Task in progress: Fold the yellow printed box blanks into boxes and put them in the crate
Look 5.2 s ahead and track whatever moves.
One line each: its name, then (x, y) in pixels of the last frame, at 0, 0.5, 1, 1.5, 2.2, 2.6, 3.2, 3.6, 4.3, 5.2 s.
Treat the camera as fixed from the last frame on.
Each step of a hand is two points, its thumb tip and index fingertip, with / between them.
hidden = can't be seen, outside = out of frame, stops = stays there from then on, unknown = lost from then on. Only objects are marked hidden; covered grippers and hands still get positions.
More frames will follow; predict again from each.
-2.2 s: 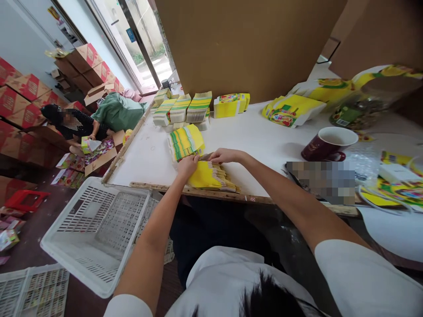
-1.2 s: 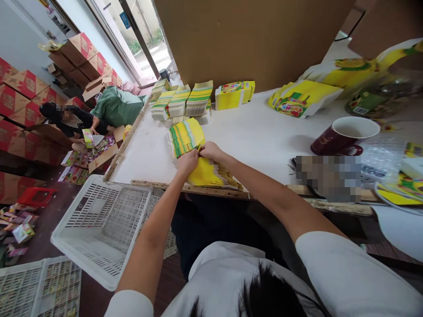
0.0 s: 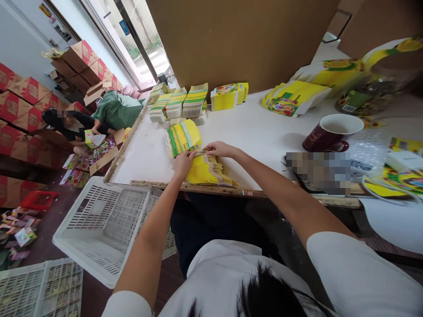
left hand: (196, 151)/(193, 156) (183, 158)/(183, 157) (176, 159)/(177, 157) (176, 159)/(177, 160) (181, 153)/(189, 152) (182, 156)/(189, 151) (188, 156)/(192, 153) (186, 154)/(191, 151) (194, 167)/(188, 152) (185, 155)/(190, 162)
right hand: (206, 154)/(203, 152) (210, 152)/(206, 155) (209, 152)/(206, 155) (203, 152)/(205, 159) (217, 145)/(212, 145) (219, 149)/(215, 149) (216, 151)/(213, 144) (217, 153)/(215, 143) (221, 175)/(217, 149) (208, 156)/(210, 160)

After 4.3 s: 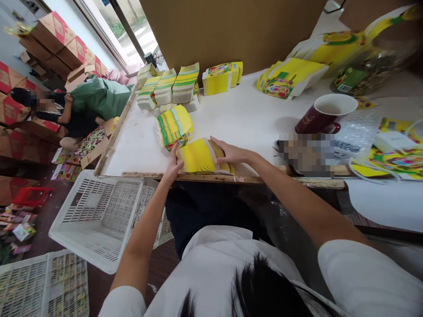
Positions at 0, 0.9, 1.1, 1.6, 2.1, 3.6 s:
white slotted plastic crate: (100, 217) (100, 217) (100, 217) (100, 217) (97, 229) (93, 228)
left hand: (184, 157)/(178, 141) (176, 145)/(181, 152) (164, 148)/(167, 152) (144, 207)/(136, 205) (151, 212)/(148, 218) (146, 209)/(142, 213)
right hand: (212, 163)/(208, 137) (199, 144)/(202, 149) (202, 138)/(206, 135) (202, 156)/(200, 150) (205, 157)/(200, 151) (194, 165)/(197, 143)

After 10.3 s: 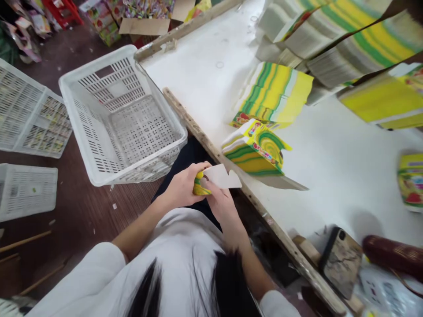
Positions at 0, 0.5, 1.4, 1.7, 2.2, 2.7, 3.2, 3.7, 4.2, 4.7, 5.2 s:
yellow printed box: (210, 180) (210, 178) (190, 166) (180, 164) (186, 161) (138, 137) (145, 138) stops
yellow printed box: hidden hidden hidden hidden hidden hidden (277, 142) (191, 161) (203, 166) (220, 181) (213, 176)
left hand: (205, 194)/(207, 166) (204, 192)/(210, 172) (145, 169)/(178, 149) (168, 162)/(184, 156) (173, 161)/(190, 158) (129, 137)/(151, 138) (194, 160)/(197, 150) (181, 159)/(197, 159) (184, 170)/(176, 136) (214, 191)/(219, 169) (210, 184)/(209, 156)
right hand: (208, 179)/(204, 163) (204, 186)/(213, 158) (207, 176)/(207, 164) (196, 186)/(193, 170) (194, 181)/(192, 171) (274, 161)/(292, 146) (263, 165)/(295, 156) (197, 186)/(203, 174) (216, 179)/(204, 179) (212, 176)/(210, 158) (221, 179)/(228, 158)

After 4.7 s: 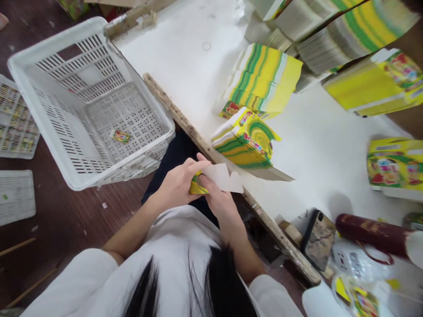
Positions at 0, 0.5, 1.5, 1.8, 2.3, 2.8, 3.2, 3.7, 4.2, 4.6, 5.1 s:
yellow printed box: (210, 180) (203, 176) (133, 136) (132, 141) stops
yellow printed box: hidden hidden hidden (261, 128) (172, 162) (196, 168) (200, 169) (199, 171) (197, 173) (161, 143) (142, 140)
left hand: (205, 188)/(208, 166) (200, 181)/(198, 152) (161, 152)/(123, 121) (190, 166)/(185, 150) (166, 152)/(179, 155) (159, 163)/(169, 139) (195, 184)/(196, 158) (198, 182)/(201, 158) (194, 181)/(194, 163) (168, 157)/(152, 134) (196, 170)/(191, 153)
right hand: (202, 174)/(199, 154) (211, 177)/(218, 154) (263, 154)/(281, 139) (263, 154)/(286, 141) (178, 191)/(186, 172) (212, 176)/(204, 174) (205, 178)/(234, 150) (193, 181)/(201, 150) (203, 184)/(195, 174) (223, 169)/(242, 143) (259, 153)/(284, 141)

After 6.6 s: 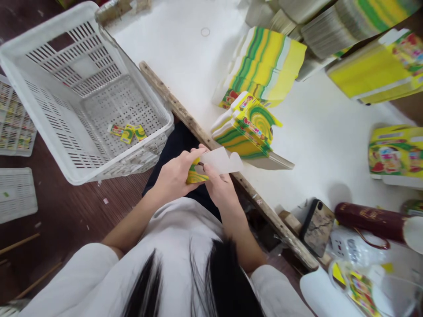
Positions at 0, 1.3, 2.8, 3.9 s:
yellow printed box: (210, 166) (187, 160) hidden hidden
yellow printed box: hidden hidden (189, 154) (196, 165)
left hand: (201, 180)/(205, 154) (186, 168)/(181, 149) (171, 145)/(170, 135) (196, 173)/(192, 148)
right hand: (204, 164)/(200, 143) (200, 172)/(199, 153) (208, 167)/(203, 163) (204, 171)/(198, 151)

